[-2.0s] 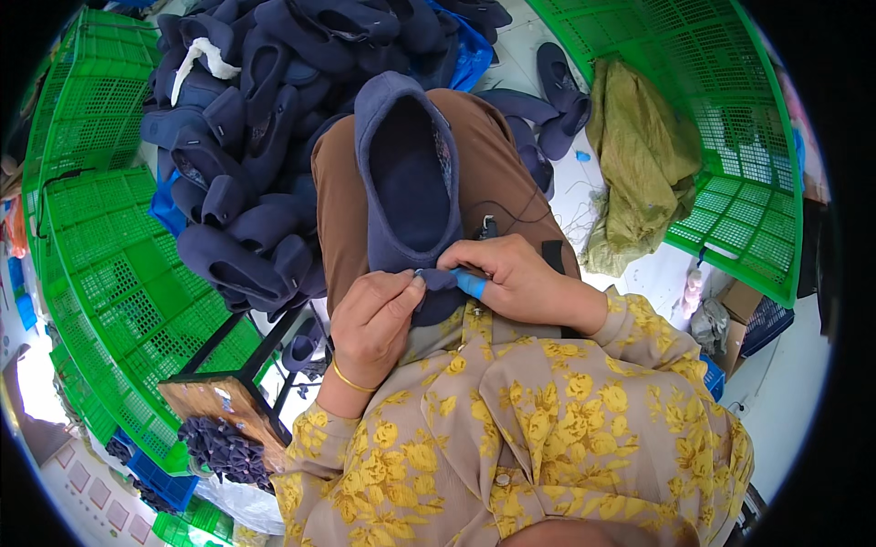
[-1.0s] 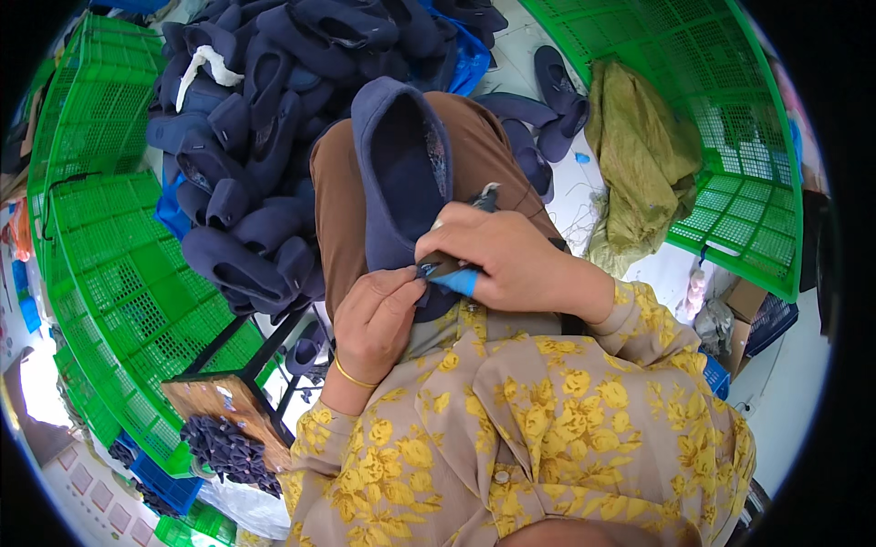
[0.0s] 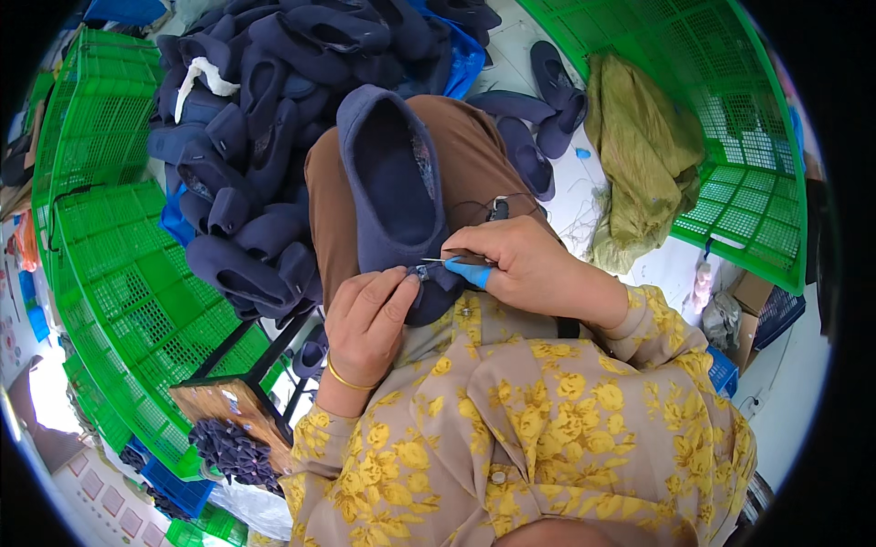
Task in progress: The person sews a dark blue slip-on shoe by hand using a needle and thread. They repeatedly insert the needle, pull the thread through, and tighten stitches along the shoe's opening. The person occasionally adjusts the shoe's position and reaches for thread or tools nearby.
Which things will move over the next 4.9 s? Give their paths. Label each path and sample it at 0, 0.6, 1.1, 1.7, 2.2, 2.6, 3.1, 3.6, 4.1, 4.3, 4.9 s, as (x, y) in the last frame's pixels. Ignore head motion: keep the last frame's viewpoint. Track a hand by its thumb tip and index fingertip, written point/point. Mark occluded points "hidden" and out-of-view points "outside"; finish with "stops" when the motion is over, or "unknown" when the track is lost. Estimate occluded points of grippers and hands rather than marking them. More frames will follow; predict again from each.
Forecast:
black thread snips: (478, 242) (444, 243) (455, 239) (418, 256) (450, 197) (472, 224) (452, 269) (451, 270) (437, 271) (447, 270) (437, 267)
sewing needle with dark thread: (435, 260) (436, 266) (426, 265) (424, 267) (422, 269) (420, 271) hidden hidden hidden hidden hidden
right hand: (460, 266)/(452, 256) (455, 266)/(446, 259) (455, 257)/(426, 257) (427, 274)/(397, 261) (407, 244)/(393, 230) (446, 269)/(432, 261) (469, 286)/(436, 276) (468, 287)/(440, 275) (436, 287)/(432, 277) (451, 286)/(438, 273) (445, 288)/(426, 268)

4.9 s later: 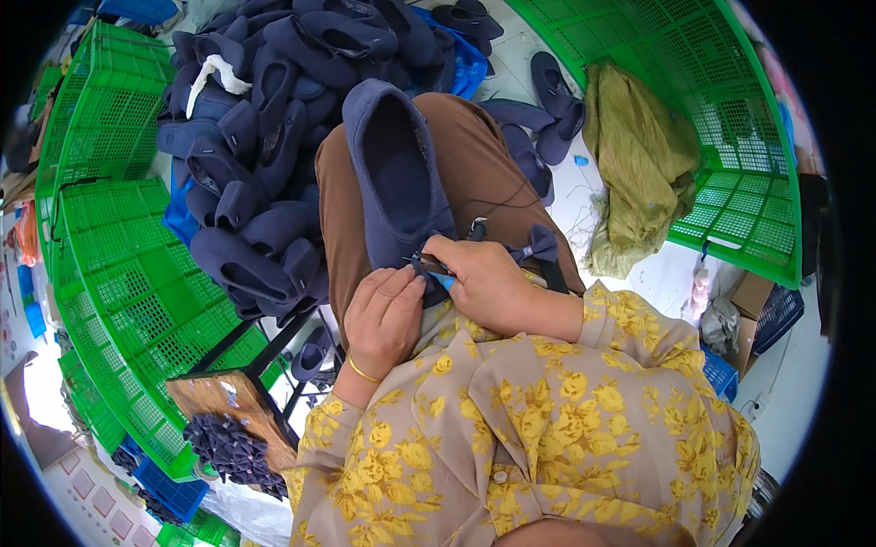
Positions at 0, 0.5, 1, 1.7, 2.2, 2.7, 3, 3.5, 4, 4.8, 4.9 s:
dark blue slip-on shoe with bow: (400, 193) (400, 194) (397, 190) (393, 188) (377, 188) (383, 257) stops
black thread snips: (442, 257) (443, 254) (440, 243) (433, 183) (506, 174) (417, 276) (418, 282) (422, 278) (426, 269) (447, 255) (447, 255)
sewing needle with dark thread: hidden hidden hidden hidden hidden hidden (426, 233) (388, 191) (390, 222) (164, 259) (165, 257)
left hand: (411, 288)/(418, 282) (412, 291)/(418, 278) (412, 288)/(420, 277) (420, 296)/(423, 278) (375, 232)/(377, 219) (350, 233)/(357, 230) (385, 228)/(391, 201) (380, 187)/(389, 180) (387, 231)/(384, 221) (162, 259)/(162, 258) (165, 257)/(165, 255)
right hand: (450, 278)/(432, 257) (445, 275)/(435, 245) (425, 269)/(411, 254) (389, 203)/(388, 199) (455, 198)/(441, 188) (433, 289)/(399, 268) (432, 291)/(406, 279) (436, 289)/(415, 280) (436, 290)/(415, 272) (446, 291)/(430, 270) (445, 291)/(429, 270)

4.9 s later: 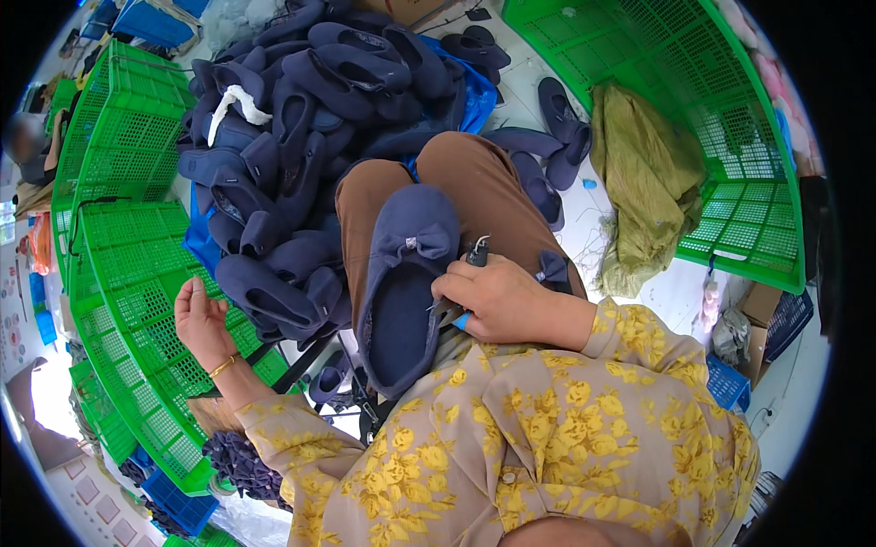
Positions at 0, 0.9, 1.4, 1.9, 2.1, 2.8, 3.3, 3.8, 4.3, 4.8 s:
dark blue slip-on shoe with bow: (408, 289) (418, 281) (543, 255) (522, 229) (457, 226) (426, 252) (429, 257) (425, 259) stops
black thread snips: (463, 284) (573, 226) (614, 234) (572, 209) (506, 218) (488, 184) (482, 182) (474, 206) (474, 181) (484, 203)
sewing needle with dark thread: (193, 282) hidden hidden hidden hidden hidden (437, 205) (407, 192) (312, 203) (232, 228)
left hand: (193, 281)/(193, 279) (394, 227)/(393, 230) (488, 265)/(481, 243) (527, 264)/(490, 215) (432, 249)/(410, 207) (410, 269)/(391, 250) (421, 203)/(422, 195) (401, 190)/(408, 193) (293, 203)/(293, 183) (231, 221)/(218, 216)
right hand: (462, 318)/(447, 299) (553, 227)/(548, 223) (630, 221)/(617, 211) (532, 225)/(533, 195) (472, 240)/(469, 220) (464, 192)/(455, 186) (457, 192)/(447, 188) (447, 211)/(448, 202) (446, 198)/(446, 196) (463, 209)/(461, 204)

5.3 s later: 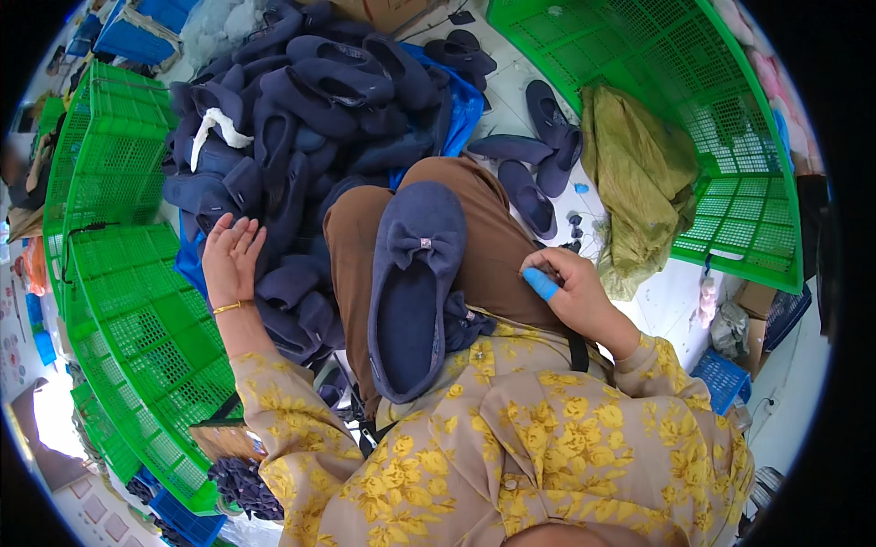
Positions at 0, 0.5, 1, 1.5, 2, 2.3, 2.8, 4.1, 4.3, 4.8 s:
dark blue slip-on shoe with bow: (415, 287) (431, 290) (432, 290) (427, 292) (439, 287) (442, 288) (444, 285) (442, 289) (439, 290) (433, 289)
black thread snips: (554, 269) (560, 261) (554, 250) (461, 245) (481, 205) (477, 203) (472, 211) (477, 224) (478, 223) (494, 214)
sewing needle with dark thread: hidden hidden hidden hidden (429, 241) (441, 244) (440, 243) (442, 247) (446, 239) (459, 221)
left hand: (235, 224)/(230, 216) (420, 237)/(406, 253) (418, 238)/(404, 257) (407, 232)/(411, 249) (415, 242)/(415, 241) (433, 251)/(429, 249) (431, 254)/(431, 253) (433, 260)/(428, 253) (427, 254)/(427, 254) (395, 258)/(417, 262)
right hand: (529, 275)/(527, 270) (537, 266)/(545, 278) (536, 245)/(556, 260) (443, 257)/(444, 228) (450, 221)/(448, 219) (449, 224)/(449, 223) (444, 228)/(447, 232) (452, 245)/(454, 242) (451, 242)/(453, 240) (464, 224)/(464, 223)

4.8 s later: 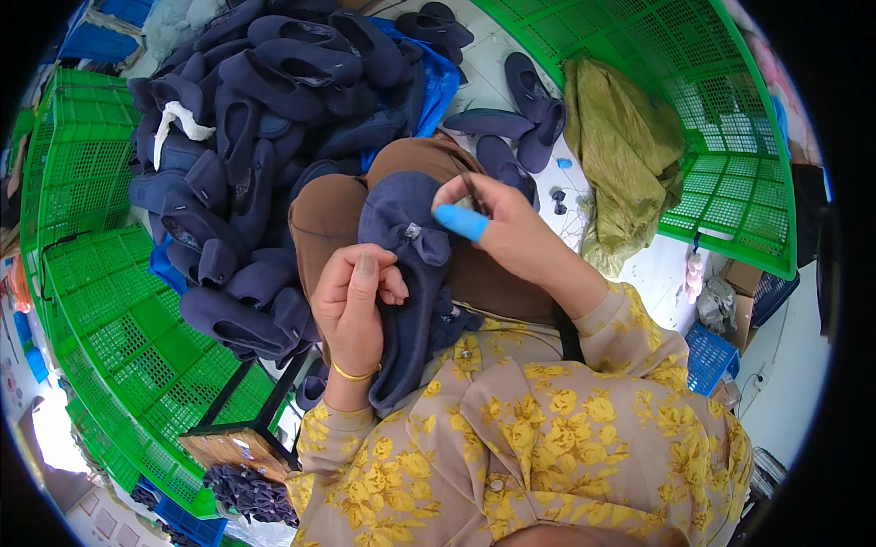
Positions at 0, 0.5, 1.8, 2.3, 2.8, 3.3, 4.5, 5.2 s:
black thread snips: (475, 200) (622, 162) (668, 224) (513, 254) (516, 192) (523, 210) (566, 217) (468, 240)
sewing needle with dark thread: (435, 209) (603, 144) hidden hidden (464, 205) (473, 220) (541, 194) (427, 237)
left hand: (365, 258)/(390, 259) (397, 260)/(390, 244) (392, 224)/(393, 226) (389, 198)/(387, 211) (405, 172)/(387, 210) (387, 180)/(384, 222) (413, 250)/(401, 236) (387, 229)/(395, 229)
right hand: (441, 214)/(441, 211) (608, 147)/(600, 146) (661, 217)/(663, 213) (475, 274)/(497, 279) (479, 186)/(508, 212) (481, 219)/(521, 234) (544, 200)/(546, 224) (451, 248)/(448, 246)

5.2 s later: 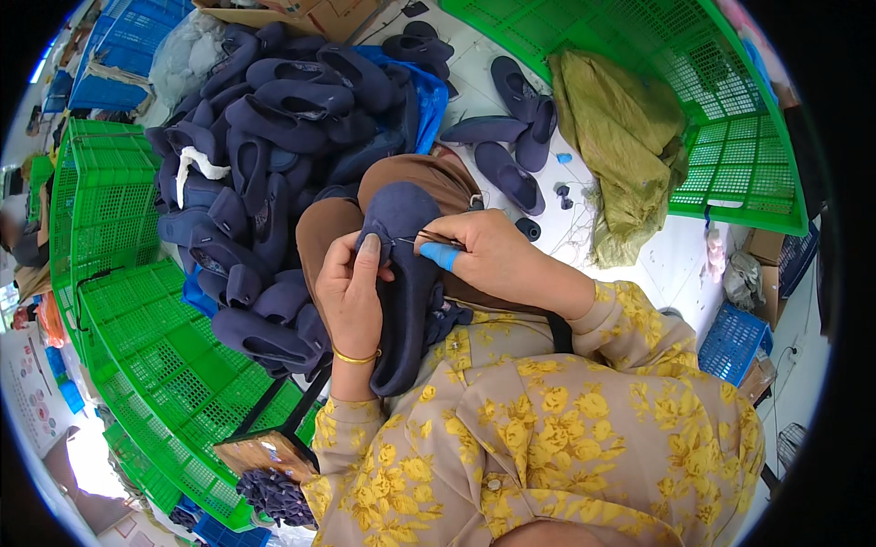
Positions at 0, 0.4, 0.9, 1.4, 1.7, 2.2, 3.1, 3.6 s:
black thread snips: (445, 239) (445, 240) (445, 239) (445, 239) (442, 238) (438, 237) (431, 239) (406, 241)
left hand: (371, 238)/(381, 238) (376, 241)/(382, 233) (382, 241)/(386, 230) (384, 237)/(389, 227) (387, 235)/(389, 228) (385, 233)/(389, 224) (386, 233)/(385, 223) (391, 239)/(383, 222)
right hand: (428, 248)/(429, 248) (434, 252)/(428, 252) (429, 249)/(425, 246) (433, 253)/(423, 249) (431, 251)/(424, 246) (426, 245)/(418, 240) (438, 251)/(427, 223) (411, 246)/(401, 224)

